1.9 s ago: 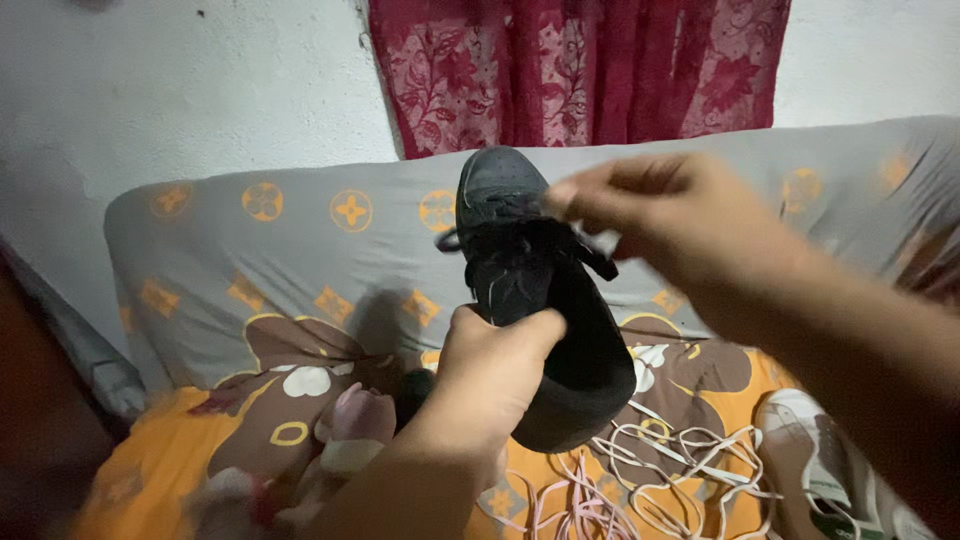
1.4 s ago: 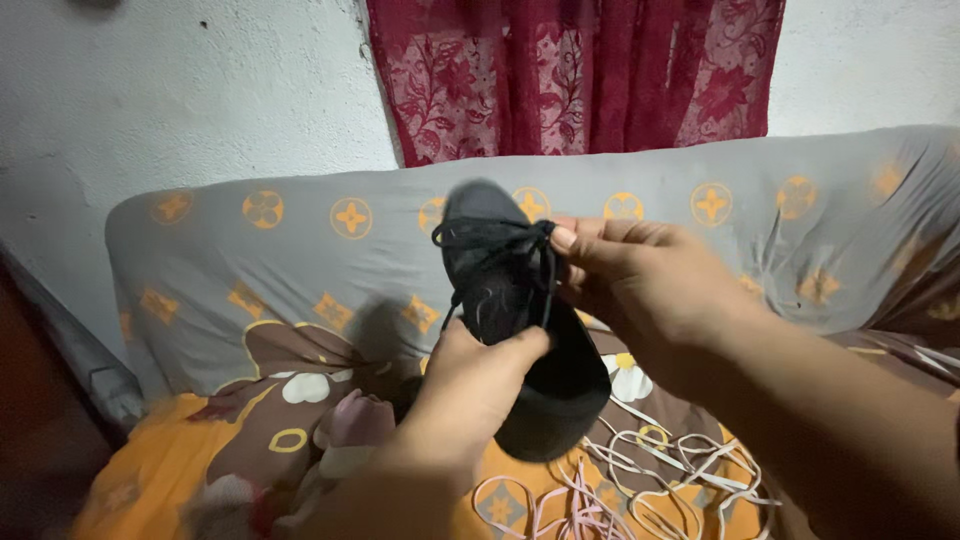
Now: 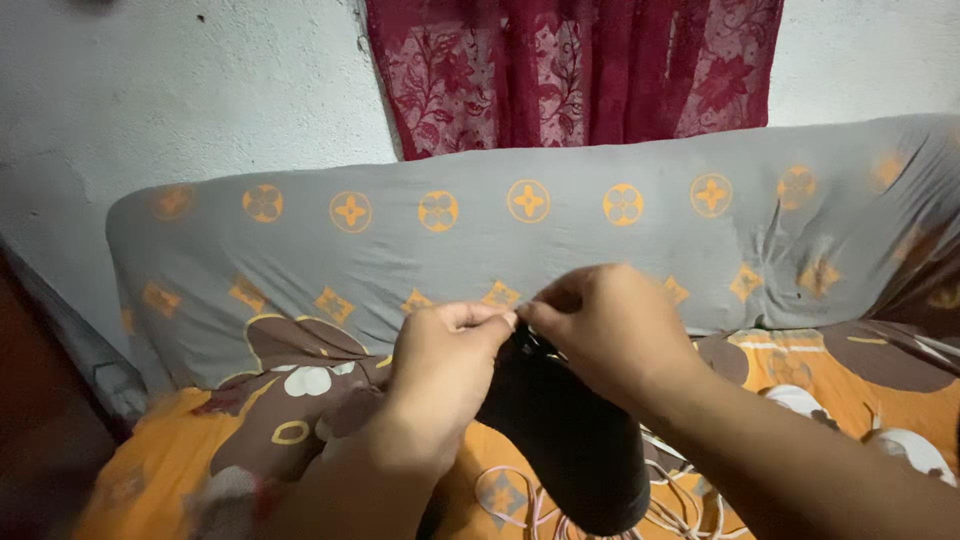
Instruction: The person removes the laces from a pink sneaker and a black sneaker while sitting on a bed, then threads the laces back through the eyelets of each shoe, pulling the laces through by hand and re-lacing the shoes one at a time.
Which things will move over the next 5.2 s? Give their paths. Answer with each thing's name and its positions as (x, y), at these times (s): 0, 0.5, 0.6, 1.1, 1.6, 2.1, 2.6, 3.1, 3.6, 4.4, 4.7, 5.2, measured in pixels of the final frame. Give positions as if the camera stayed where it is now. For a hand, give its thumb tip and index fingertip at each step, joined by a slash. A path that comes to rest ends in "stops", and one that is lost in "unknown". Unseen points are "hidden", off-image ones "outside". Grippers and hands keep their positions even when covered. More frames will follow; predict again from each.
black sneaker: (555, 413) (563, 432) (556, 420) (566, 414) (569, 429) (554, 449) (543, 452) (558, 427) (554, 414) (529, 262) (525, 351) (522, 404)
black shoelace: (522, 327) (526, 343) (525, 327) (543, 324) (536, 333) (537, 362) (537, 373) (546, 327) (530, 309) (516, 241) (513, 238) (521, 280)
left hand: (510, 314)/(516, 327) (510, 332)/(523, 340) (508, 319)/(524, 324) (530, 314)/(530, 300) (524, 340)/(524, 324) (525, 365)/(532, 348) (527, 362)/(530, 351) (533, 321)/(531, 306) (522, 299)/(510, 303) (484, 242)/(500, 253) (483, 236)/(499, 242) (503, 276)/(518, 287)
right hand: (522, 309)/(544, 309) (532, 327)/(544, 340) (534, 314)/(546, 328) (544, 303)/(563, 317) (549, 318)/(571, 335) (539, 361)/(567, 366) (543, 355)/(562, 373) (547, 307)/(571, 328) (527, 323)/(534, 321) (549, 305)/(592, 258) (553, 279)/(579, 242) (539, 288)/(538, 289)

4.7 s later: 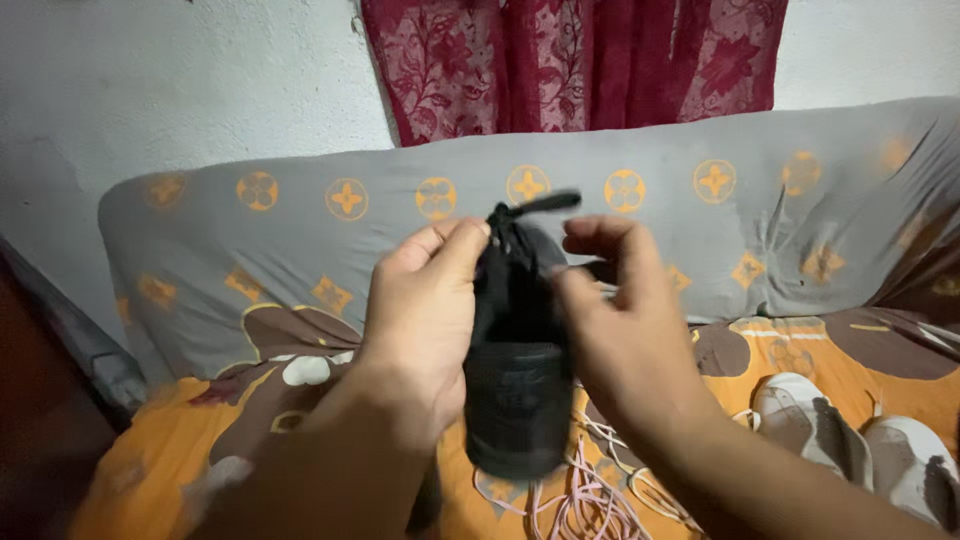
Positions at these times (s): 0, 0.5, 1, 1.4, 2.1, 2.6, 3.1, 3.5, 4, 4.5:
black sneaker: (522, 342) (519, 396) (507, 419) (488, 418) (545, 424) (561, 382) (564, 362) (540, 355) (545, 361) (532, 396)
black shoelace: (510, 225) (518, 268) (516, 306) (513, 302) (522, 323) (536, 287) (561, 267) (540, 273) (553, 284) (550, 297)
left hand: (478, 223)/(495, 230) (500, 265)/(515, 276) (508, 309)/(507, 316) (492, 281)/(510, 298) (509, 305)/(515, 321) (444, 281)/(456, 287) (515, 324)/(464, 322) (524, 345)/(473, 303) (516, 311)/(502, 295) (472, 282)/(470, 283)
right hand: (551, 267)/(578, 229) (536, 277)/(536, 278) (523, 312)/(542, 313) (526, 288)/(516, 305) (526, 320)/(535, 330) (558, 267)/(563, 290) (584, 266)/(574, 279) (540, 287)/(533, 313) (570, 274)/(552, 287) (572, 294)/(558, 290)

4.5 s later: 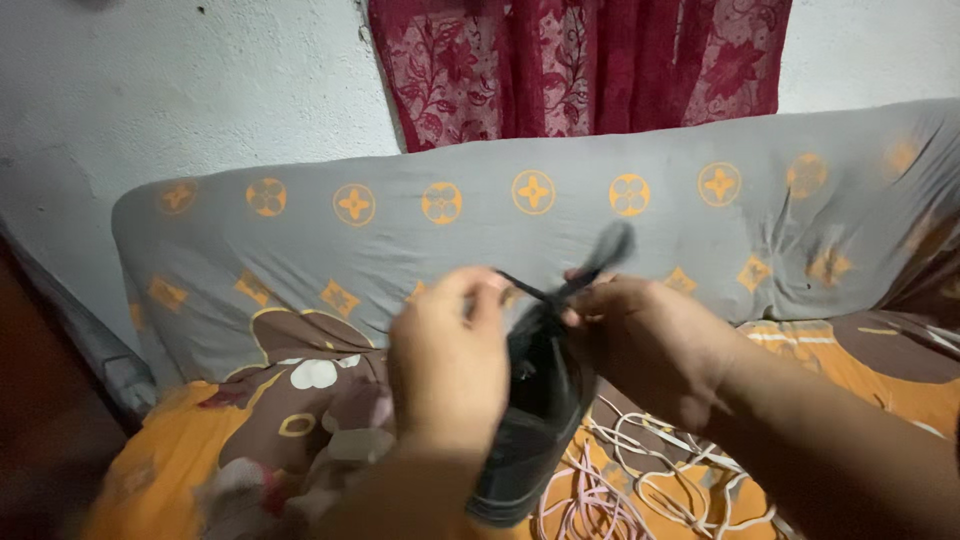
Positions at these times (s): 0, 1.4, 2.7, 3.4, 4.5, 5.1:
black sneaker: (537, 397) (440, 283) (533, 232) (522, 235) (499, 248) (439, 254)
black shoelace: (555, 300) (471, 287) (528, 255) (517, 231) (508, 241) (445, 257)
left hand: (478, 285)/(476, 286) (416, 314)/(329, 289) (521, 310)/(504, 282) (536, 323)/(453, 262) (489, 329)/(448, 289) (484, 338)/(440, 294)
right hand: (576, 297)/(563, 293) (626, 278)/(622, 286) (567, 302)/(601, 271) (571, 315)/(603, 251) (526, 292)/(535, 280) (474, 273)/(467, 294)

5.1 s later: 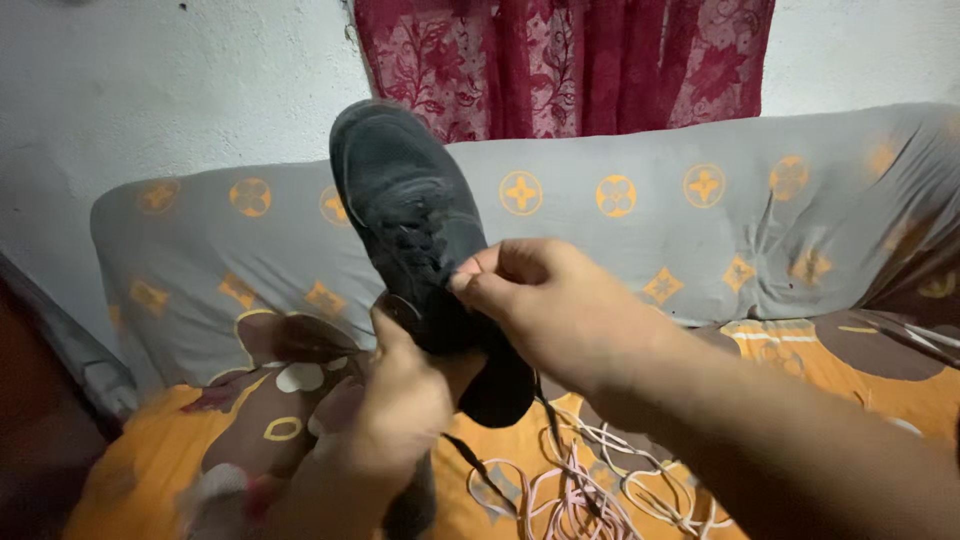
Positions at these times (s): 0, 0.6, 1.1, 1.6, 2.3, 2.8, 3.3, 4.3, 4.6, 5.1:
black sneaker: (427, 255) (427, 269) (440, 259) (420, 277) (452, 250) (422, 261) (420, 292) (479, 225) (492, 240) (473, 205)
black shoelace: (432, 258) (423, 261) (444, 268) (425, 278) (462, 255) (437, 254) (426, 287) (512, 222) (516, 232) (491, 196)
left hand: (472, 339)/(429, 295) (477, 315)/(476, 308) (465, 340)/(411, 322) (464, 319)/(445, 309) (473, 339)/(401, 303) (447, 330)/(373, 311) (425, 354)/(380, 337) (525, 311)/(437, 284) (512, 341)/(450, 304) (527, 276)/(433, 272)
right hand: (461, 275)/(455, 295) (436, 312)/(440, 322) (480, 316)/(491, 349) (465, 355)/(487, 373) (472, 299)/(498, 373) (465, 337)/(474, 359) (576, 311)/(556, 346) (531, 323)/(548, 327) (547, 345)/(561, 345) (548, 255)/(547, 289)

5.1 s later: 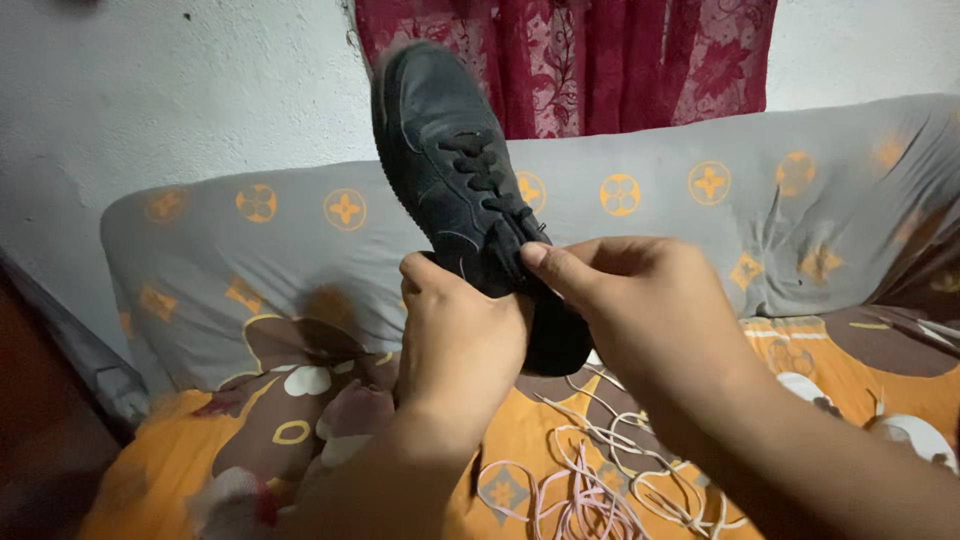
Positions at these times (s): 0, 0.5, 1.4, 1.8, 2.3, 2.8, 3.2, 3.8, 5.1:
black sneaker: (474, 207) (503, 214) (480, 223) (495, 226) (497, 233) (497, 232) (498, 245) (490, 259) (486, 352)
black shoelace: (492, 198) (529, 217) (484, 208) (497, 200) (503, 199) (510, 202) (491, 208) (488, 229) (474, 327)
left hand: (530, 277)/(436, 274) (528, 328)/(452, 280) (515, 294)/(457, 289) (521, 294)/(463, 297) (516, 305)/(476, 296) (519, 290)/(464, 298) (508, 282)/(475, 284) (497, 309)/(442, 306) (475, 448)/(415, 361)
right hand: (549, 256)/(549, 289) (543, 283)/(528, 308) (560, 271)/(553, 279) (545, 238)/(549, 202) (565, 224)/(556, 208) (581, 246)/(560, 219) (563, 222)/(552, 226) (524, 281)/(514, 235) (517, 357)/(513, 351)

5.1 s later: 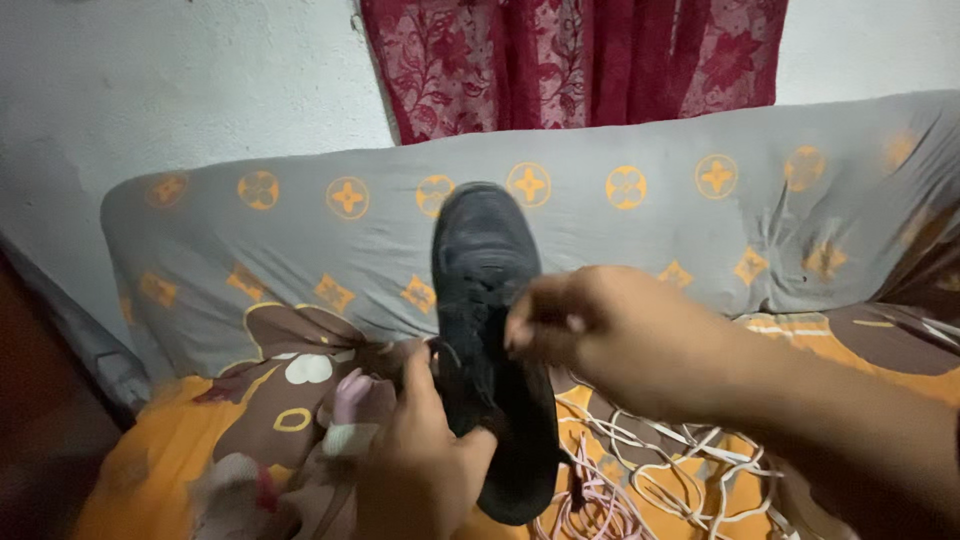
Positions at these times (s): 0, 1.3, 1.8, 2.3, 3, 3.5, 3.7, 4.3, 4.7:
black sneaker: (492, 342) (461, 314) (474, 301) (481, 329) (487, 284) (519, 295) (525, 301) (531, 336) (538, 358)
black shoelace: (483, 315) (510, 283) (467, 269) (470, 276) (477, 238) (529, 245) (518, 239) (500, 269) (535, 297)
left hand: (479, 437)/(420, 348) (480, 369)/(438, 338) (479, 352)/(412, 315) (462, 369)/(472, 312) (463, 321)/(437, 259) (485, 274)/(456, 223) (526, 242)/(504, 211) (454, 257)/(466, 261) (510, 308)/(490, 312)
right hand: (526, 346)/(522, 341) (681, 163)/(667, 178) (499, 316)/(494, 286) (482, 331)/(488, 310) (511, 307)/(542, 274) (564, 269)/(568, 267) (555, 265)/(554, 253) (572, 298)/(599, 280) (570, 309)/(595, 291)

